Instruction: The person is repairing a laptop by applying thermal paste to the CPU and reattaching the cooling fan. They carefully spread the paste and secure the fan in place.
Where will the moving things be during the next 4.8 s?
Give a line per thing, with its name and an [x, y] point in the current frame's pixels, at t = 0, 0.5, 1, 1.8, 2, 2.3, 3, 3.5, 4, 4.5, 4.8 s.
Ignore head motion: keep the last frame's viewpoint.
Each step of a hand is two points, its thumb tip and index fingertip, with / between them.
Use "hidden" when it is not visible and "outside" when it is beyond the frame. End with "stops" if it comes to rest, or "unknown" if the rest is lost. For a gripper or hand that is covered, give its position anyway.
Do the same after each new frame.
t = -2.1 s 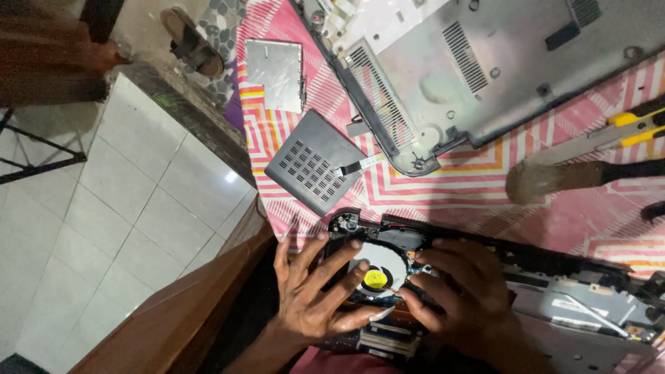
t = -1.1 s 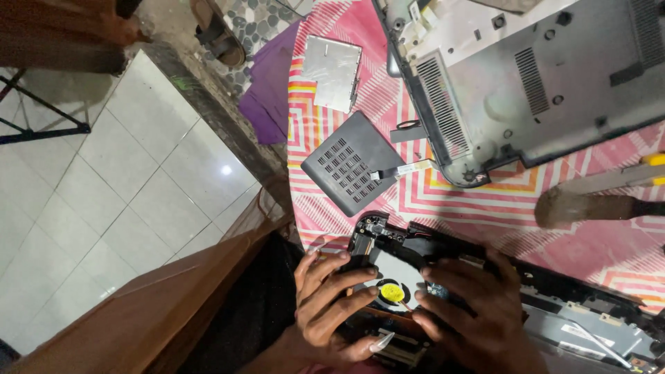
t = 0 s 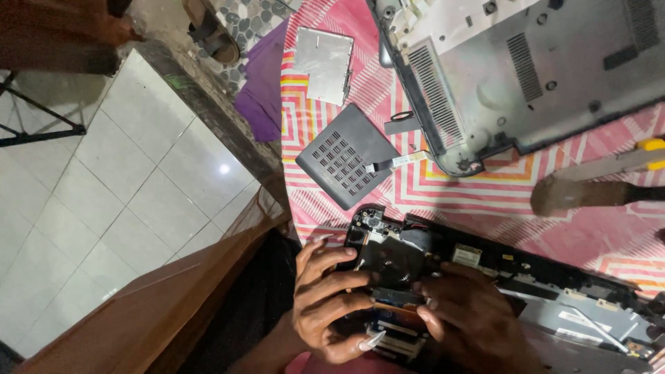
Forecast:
silver and black laptop cooling fan: [395, 296] [388, 310] [382, 326] [440, 271] [434, 270] [430, 266] [382, 288] [393, 280] [401, 280] [410, 297] [390, 276]
left hand: [369, 340]/[374, 304] outside/[332, 343] outside/[351, 343] [368, 359]/[374, 315] [371, 356]/[375, 315] [367, 355]/[371, 316] [365, 358]/[363, 335] [362, 353]/[367, 325] [364, 352]/[365, 329] [369, 351]/[365, 330] [364, 354]/[368, 329]
right hand: [420, 311]/[426, 307] [408, 335]/[410, 338] [392, 344]/[397, 363] [470, 295]/[514, 246] [461, 297]/[489, 241] [448, 262]/[436, 222] [388, 284]/[364, 275] [389, 306]/[408, 261] [394, 306]/[405, 265] [408, 330]/[422, 288] [416, 276]/[408, 243]

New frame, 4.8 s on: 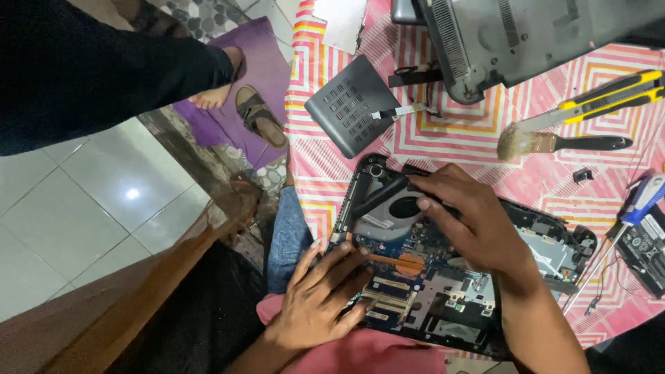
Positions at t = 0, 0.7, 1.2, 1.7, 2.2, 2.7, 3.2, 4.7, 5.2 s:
silver and black laptop cooling fan: [395, 211] [390, 213] [388, 217] [382, 221] [382, 221] [382, 222] [378, 219] [400, 210] [396, 205]
left hand: [368, 300]/[370, 273] [369, 299]/[369, 275] [369, 300]/[369, 276] [366, 302]/[365, 279] [359, 308]/[360, 278] [358, 307]/[362, 281] [357, 305]/[362, 277] [394, 262]/[400, 214] [401, 261]/[390, 200]
right hand: [423, 203]/[409, 179] [403, 204]/[399, 179] [373, 244]/[371, 199] [369, 242]/[367, 196] [371, 246]/[364, 197] [369, 245]/[364, 200] [368, 239]/[368, 199] [418, 233]/[426, 202] [416, 224]/[422, 196]

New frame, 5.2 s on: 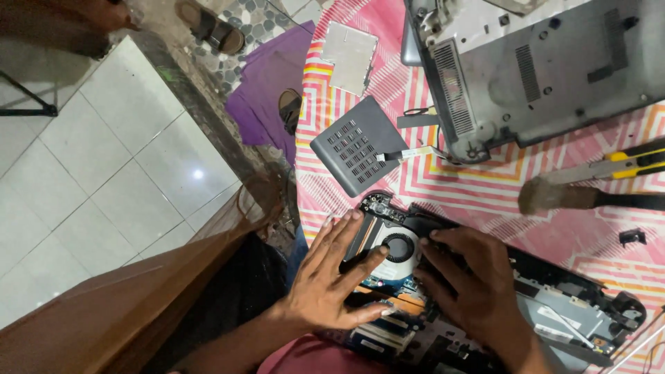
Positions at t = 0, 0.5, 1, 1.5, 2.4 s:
silver and black laptop cooling fan: [395, 250] [395, 259] [384, 269] [385, 291] [398, 272]
left hand: [393, 308]/[385, 249] [380, 305]/[378, 260] [380, 302]/[377, 261] [379, 316]/[377, 271] [383, 297]/[386, 261]
right hand: [416, 271]/[424, 244] [417, 278]/[421, 255] [428, 253]/[435, 227] [424, 269]/[429, 251] outside/[642, 373]

